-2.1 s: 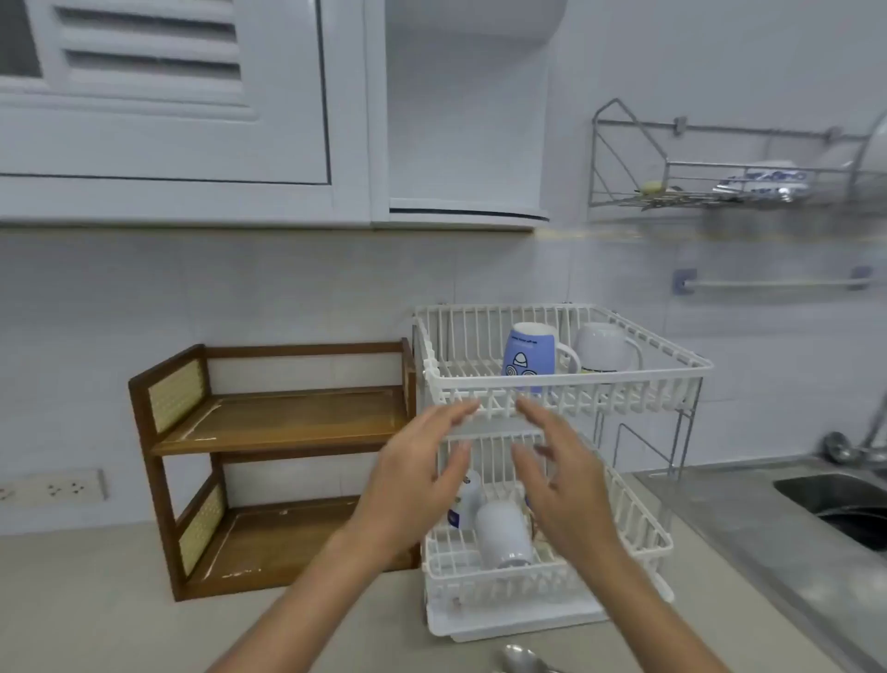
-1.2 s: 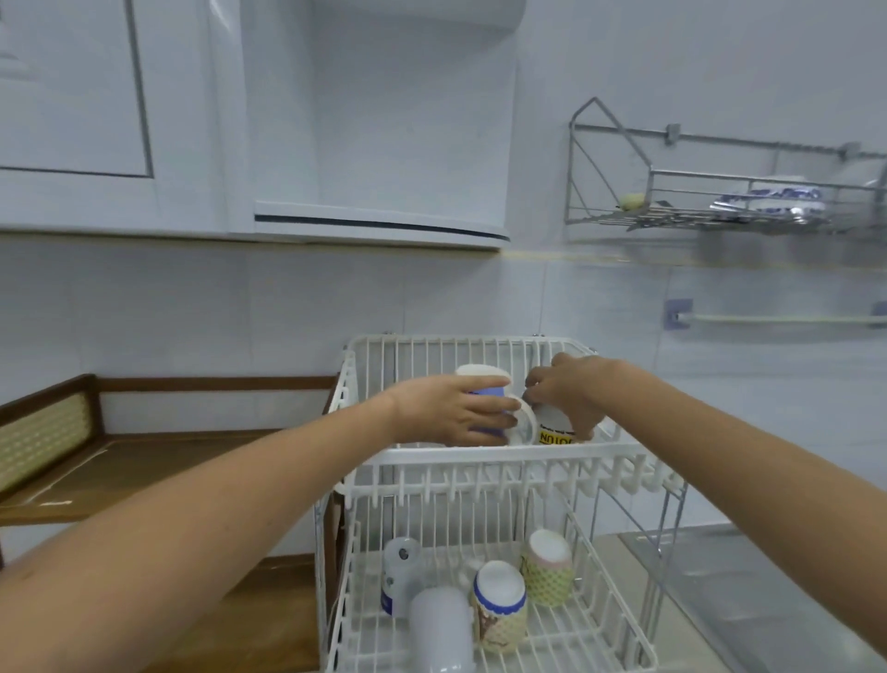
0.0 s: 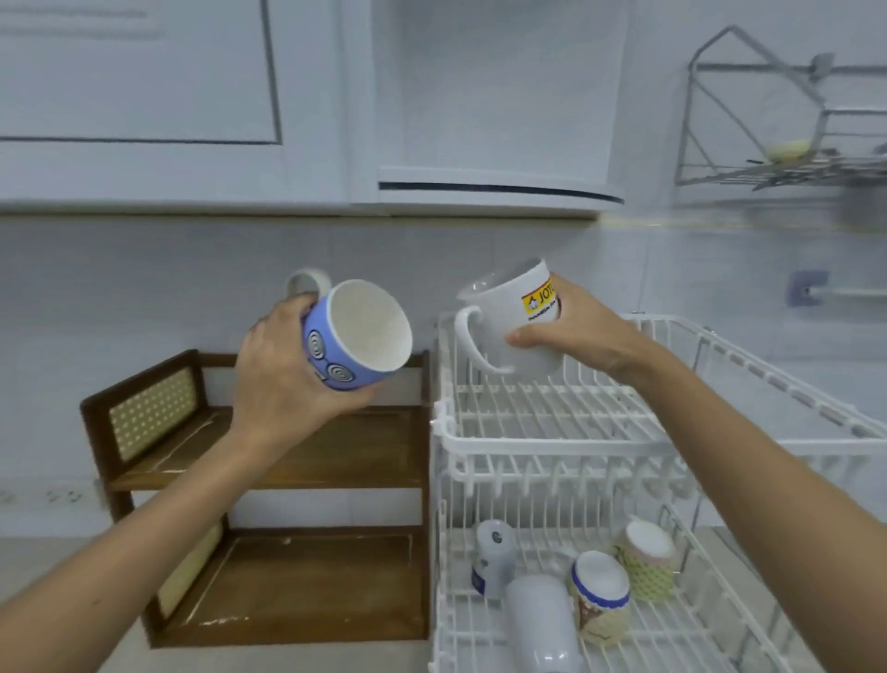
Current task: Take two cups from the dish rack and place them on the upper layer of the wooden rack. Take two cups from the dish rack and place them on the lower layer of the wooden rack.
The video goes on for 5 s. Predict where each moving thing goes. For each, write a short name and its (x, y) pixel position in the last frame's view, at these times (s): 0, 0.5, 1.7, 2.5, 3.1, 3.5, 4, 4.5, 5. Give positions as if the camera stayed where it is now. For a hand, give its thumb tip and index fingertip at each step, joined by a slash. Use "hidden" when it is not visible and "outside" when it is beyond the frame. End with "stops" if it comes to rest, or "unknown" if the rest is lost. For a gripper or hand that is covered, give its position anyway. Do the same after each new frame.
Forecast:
blue cartoon-face mug: (353, 336) (222, 396) (215, 404) stops
white Jotun mug: (516, 319) (277, 354) (300, 399) (304, 404) stops
white Jotun mug: (542, 624) (542, 624) (542, 624) (542, 624) (533, 615) (531, 598) (528, 597) outside outside
cream Eiffel Tower mug: (600, 597) (600, 597) (600, 597) (600, 597) (591, 597) (640, 599) (619, 597) (628, 633) outside
left hand: (370, 384)/(308, 304) (254, 401)/(202, 370) (244, 417)/(200, 397) outside/(525, 627) (569, 615)/(493, 594) (550, 612)/(501, 565) (552, 625)/(493, 570) outside outside
right hand: (496, 344)/(495, 303) (241, 356)/(321, 319) (274, 421)/(324, 391) (597, 615)/(587, 609) (598, 589)/(567, 557) (630, 603)/(615, 574) (622, 629)/(608, 539) (648, 637)/(607, 586) outside

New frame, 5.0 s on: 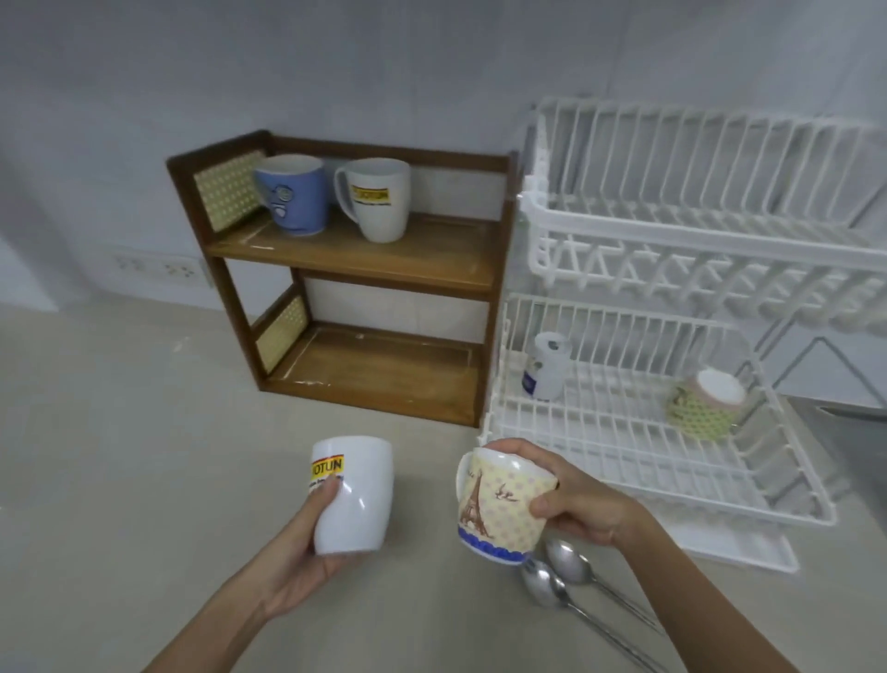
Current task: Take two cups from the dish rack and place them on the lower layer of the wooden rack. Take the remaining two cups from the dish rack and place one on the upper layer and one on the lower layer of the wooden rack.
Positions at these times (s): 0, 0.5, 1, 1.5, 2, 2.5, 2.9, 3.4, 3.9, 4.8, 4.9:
white Jotun mug: (351, 494) (284, 365) (317, 339) stops
cream Eiffel Tower mug: (502, 506) (361, 389) (371, 353) (377, 349) (377, 349) (383, 344) stops
slim white mug with blue label: (546, 366) (546, 366) (546, 366) (546, 366) (546, 366) (546, 366) (546, 366) (546, 366) (546, 354) (523, 451) (458, 447)
green patterned anchor mug: (707, 404) (707, 404) (707, 404) (707, 404) (707, 404) (707, 404) (707, 404) (707, 404) (718, 398) (639, 449) (598, 468)
left hand: (329, 474)/(363, 475) (302, 365)/(282, 350) (329, 355)/(308, 319) (330, 343)/(315, 304) (324, 345)/(325, 301) (364, 426)/(380, 400) (506, 467)/(534, 463) (548, 377)/(587, 360) (541, 366)/(567, 353) (522, 461)/(518, 429) (469, 457)/(464, 427)
right hand: (509, 513)/(477, 457) (345, 402)/(362, 359) (388, 365)/(360, 335) (366, 363)/(372, 324) (372, 363)/(373, 314) (398, 422)/(411, 374) (591, 450)/(588, 421) (708, 420)/(680, 387) (720, 406)/(692, 379) (625, 476)/(628, 412) (589, 497)/(593, 425)

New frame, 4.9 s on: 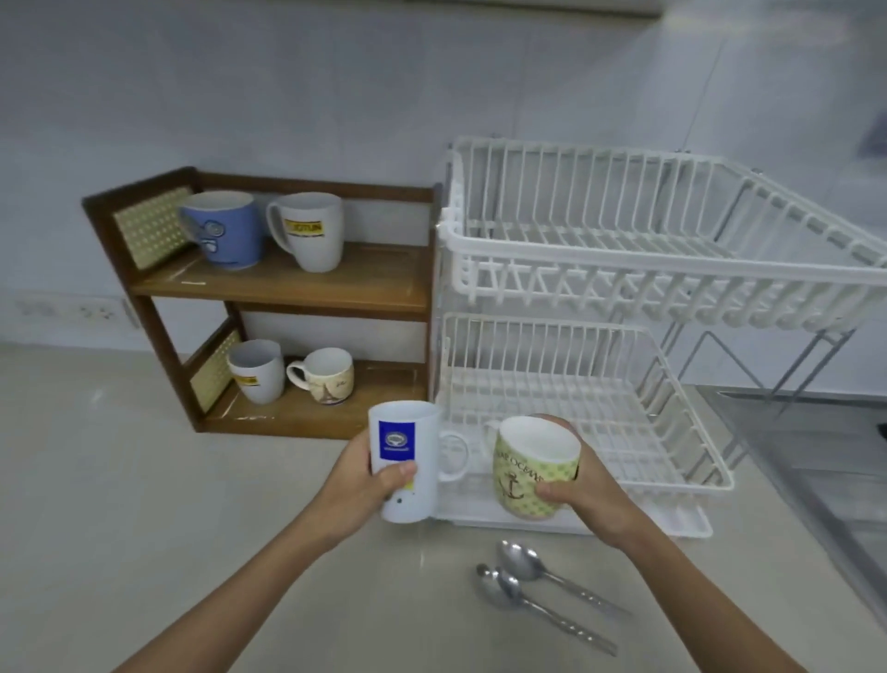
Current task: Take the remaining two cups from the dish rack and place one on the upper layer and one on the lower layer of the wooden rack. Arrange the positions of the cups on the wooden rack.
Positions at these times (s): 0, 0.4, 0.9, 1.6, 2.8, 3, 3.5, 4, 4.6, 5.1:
slim white mug with blue label: (405, 461) (284, 422) (308, 391) (323, 381) (372, 369) (335, 356) stops
green patterned anchor mug: (535, 466) (374, 446) (362, 252) (347, 233) (347, 233) (347, 233) (347, 233) (347, 233) (374, 238) (382, 245)
left hand: (417, 470)/(409, 442) (308, 432)/(296, 409) (334, 405)/(320, 369) (353, 398)/(338, 364) (385, 387)/(372, 347) (349, 396)/(368, 367) (242, 203)/(237, 170) (248, 224)/(235, 194) (328, 225)/(316, 190) (326, 224)/(309, 197)
right hand: (528, 493)/(528, 427) (356, 491)/(381, 401) (325, 246)/(399, 222) (355, 278)/(392, 237) (352, 488)/(386, 452) (348, 493)/(372, 456) (268, 198)/(271, 181) (286, 237)/(305, 185) (370, 245)/(372, 208) (358, 246)/(361, 210)

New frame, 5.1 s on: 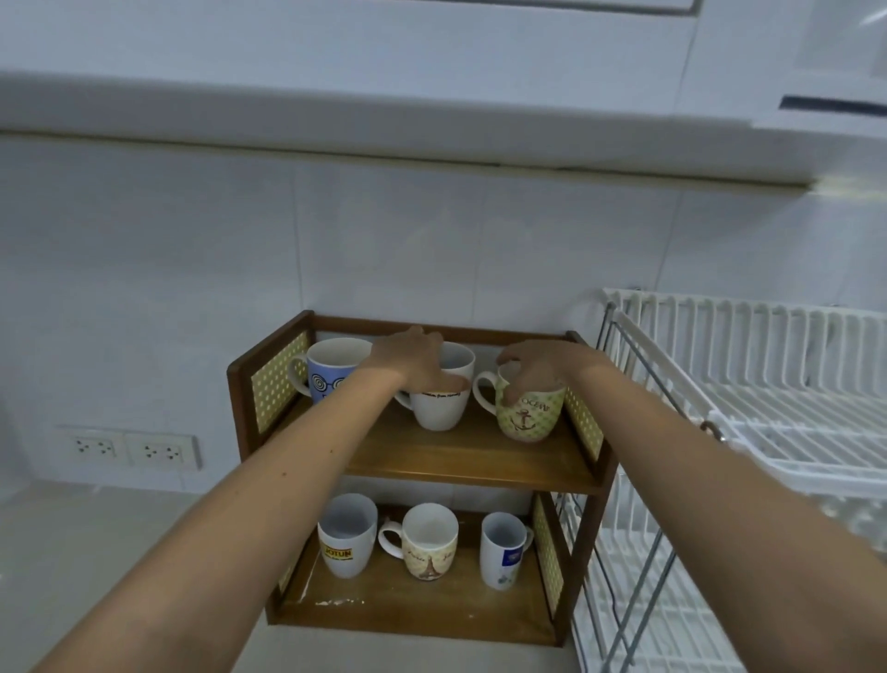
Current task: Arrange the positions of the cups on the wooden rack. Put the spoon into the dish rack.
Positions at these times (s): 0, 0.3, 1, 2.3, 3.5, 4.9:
left hand: (468, 380)/(437, 345) (467, 375)/(437, 323) (378, 522)/(390, 495) (436, 549)/(429, 487) (436, 570)/(424, 508) outside
right hand: (503, 405)/(492, 358) (517, 410)/(493, 366) (428, 515)/(430, 498) (474, 545)/(500, 520) (478, 561)/(476, 502) outside

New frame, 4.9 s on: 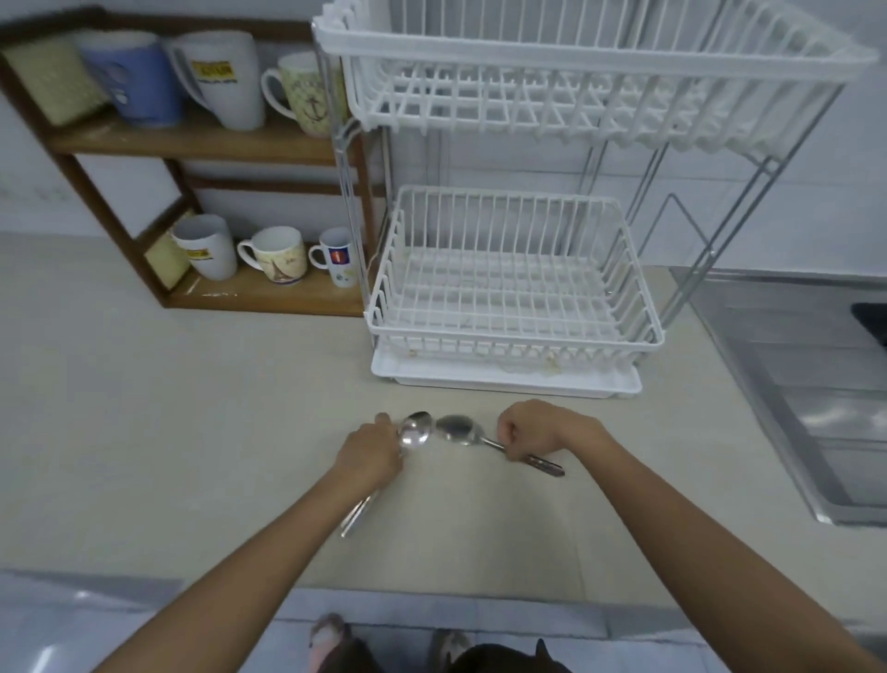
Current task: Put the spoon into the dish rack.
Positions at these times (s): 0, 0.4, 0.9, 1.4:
metal spoon: (493, 444) (500, 296) (466, 290) (462, 290)
metal spoon: (388, 469) (401, 338) (434, 291) (440, 298)
left hand: (390, 451)/(382, 432) (417, 327)/(417, 342) (437, 288)/(439, 293) (440, 289)/(428, 294)
right hand: (512, 455)/(508, 450) (508, 316)/(509, 312) (466, 304)/(468, 302) (463, 301)/(468, 296)

